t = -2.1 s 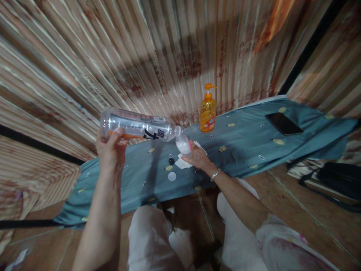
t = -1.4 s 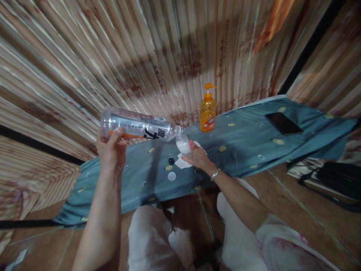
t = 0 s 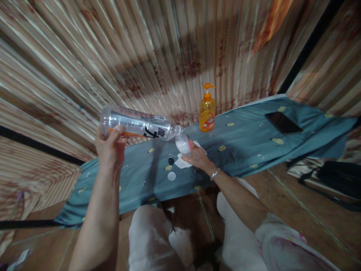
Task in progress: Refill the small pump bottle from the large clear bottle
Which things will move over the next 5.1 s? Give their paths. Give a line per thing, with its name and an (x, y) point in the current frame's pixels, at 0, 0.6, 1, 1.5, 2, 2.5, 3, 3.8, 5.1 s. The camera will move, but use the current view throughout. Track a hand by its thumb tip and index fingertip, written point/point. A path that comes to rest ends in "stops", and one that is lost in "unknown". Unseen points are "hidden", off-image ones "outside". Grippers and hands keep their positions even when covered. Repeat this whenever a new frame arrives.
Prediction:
large clear plastic bottle: (138, 124) (138, 124) (138, 124) (137, 125) (137, 123) (138, 123) (138, 121) (140, 118) (143, 113)
left hand: (126, 127)/(113, 121) (126, 126)/(114, 123) (126, 126)/(113, 123) (125, 127)/(109, 118) (125, 126)/(111, 119) (126, 125)/(112, 117) (126, 123)/(112, 116) (128, 120)/(111, 111) (132, 113)/(114, 99)

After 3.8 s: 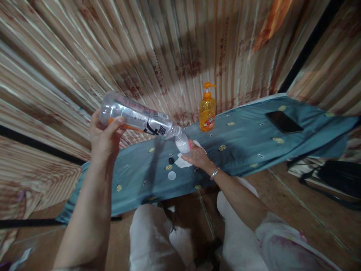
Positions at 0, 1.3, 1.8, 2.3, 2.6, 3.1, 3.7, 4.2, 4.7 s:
large clear plastic bottle: (139, 117) (142, 112) (142, 111) (140, 115) (138, 128) (149, 145) (155, 149) (151, 152) (144, 154)
left hand: (127, 120)/(110, 110) (131, 112)/(113, 99) (133, 112)/(114, 98) (127, 117)/(110, 106) (123, 132)/(110, 128) (134, 153)/(135, 153) (141, 162)/(143, 158) (137, 164)/(139, 160) (130, 168)/(133, 164)
right hand: (182, 157)/(188, 142) (182, 156)/(188, 141) (183, 156)/(188, 142) (182, 156)/(188, 142) (182, 156)/(187, 141) (183, 156)/(188, 140) (181, 157)/(189, 137) (184, 150)/(197, 129) (170, 160)/(165, 151)

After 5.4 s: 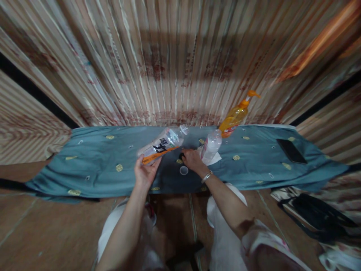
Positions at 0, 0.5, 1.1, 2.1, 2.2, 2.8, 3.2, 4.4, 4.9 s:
large clear plastic bottle: (162, 145) (156, 149) (160, 150) (158, 145) (158, 145) (163, 145) (166, 146) (163, 136) (168, 145)
black dispenser cap: (182, 156) (186, 141) (187, 146) (185, 155) (184, 157) (184, 157) (184, 157) (197, 146) (222, 129)
left hand: (145, 155)/(146, 151) (138, 159)/(140, 153) (144, 158)/(145, 153) (142, 156)/(143, 154) (142, 157)/(143, 153) (148, 158)/(148, 153) (151, 158)/(152, 153) (172, 158)/(164, 151) (175, 162)/(165, 155)
right hand: (183, 156)/(181, 154) (188, 141)/(187, 140) (189, 147)/(188, 145) (185, 158)/(185, 151) (184, 158)/(186, 151) (182, 177)/(182, 169) (181, 177)/(181, 168) (202, 150)/(199, 145) (225, 129)/(223, 127)

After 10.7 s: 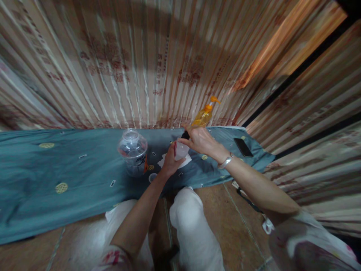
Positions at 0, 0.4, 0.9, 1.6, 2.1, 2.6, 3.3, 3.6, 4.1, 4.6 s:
small bottle with pink label: (180, 150) (180, 149) (179, 148) (170, 148) (172, 150) (168, 148) (171, 152) (170, 151) (168, 152) (164, 151)
black dispenser cap: (186, 135) (186, 134) (180, 135) (167, 135) (170, 135) (165, 133) (171, 138) (170, 136) (168, 135) (163, 139)
white paper tissue: (174, 161) (174, 161) (174, 161) (178, 159) (182, 137) (175, 142) (179, 153) (181, 155) (179, 147) (178, 163)
left hand: (185, 159)/(177, 141) (186, 158)/(177, 142) (184, 158)/(174, 141) (179, 158)/(169, 144) (179, 159)/(171, 146) (176, 156)/(169, 145) (176, 162)/(168, 149) (169, 161)/(163, 151) (173, 163)/(160, 146) (175, 158)/(155, 143)
right hand: (180, 139)/(181, 127) (181, 138)/(183, 129) (190, 138)/(190, 134) (182, 155)/(182, 156) (183, 136)/(183, 138) (174, 154)/(172, 146) (175, 142)/(176, 145) (178, 148)/(177, 149) (180, 147)/(176, 143) (177, 159)/(173, 155)

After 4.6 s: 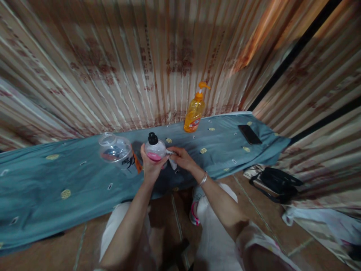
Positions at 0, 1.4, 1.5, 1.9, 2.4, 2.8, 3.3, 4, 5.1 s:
large clear plastic bottle: (119, 154) (119, 154) (119, 154) (119, 154) (119, 154) (119, 154) (119, 154) (119, 154) (126, 150)
small bottle with pink label: (156, 151) (184, 136) (187, 135) (197, 125) (199, 126) (197, 125) (198, 128) (192, 130) (192, 130)
black dispenser cap: (153, 139) (185, 113) (189, 111) (201, 108) (203, 110) (200, 110) (202, 111) (197, 113) (197, 113)
white screw cap: (148, 178) (148, 178) (148, 178) (148, 178) (148, 178) (148, 178) (148, 178) (148, 178) (104, 128)
left hand: (167, 156)/(146, 143) (190, 140)/(184, 128) (194, 137)/(188, 125) (203, 136)/(195, 122) (198, 135)/(195, 125) (196, 136)/(191, 123) (176, 162)/(173, 144) (131, 167)/(86, 151) (136, 161)/(116, 145)
right hand: (170, 156)/(165, 154) (180, 157)/(179, 143) (181, 154)/(182, 142) (191, 141)/(193, 133) (194, 137)/(200, 130) (192, 136)/(199, 129) (194, 137)/(207, 129) (154, 152)/(154, 144) (93, 133)/(106, 119)

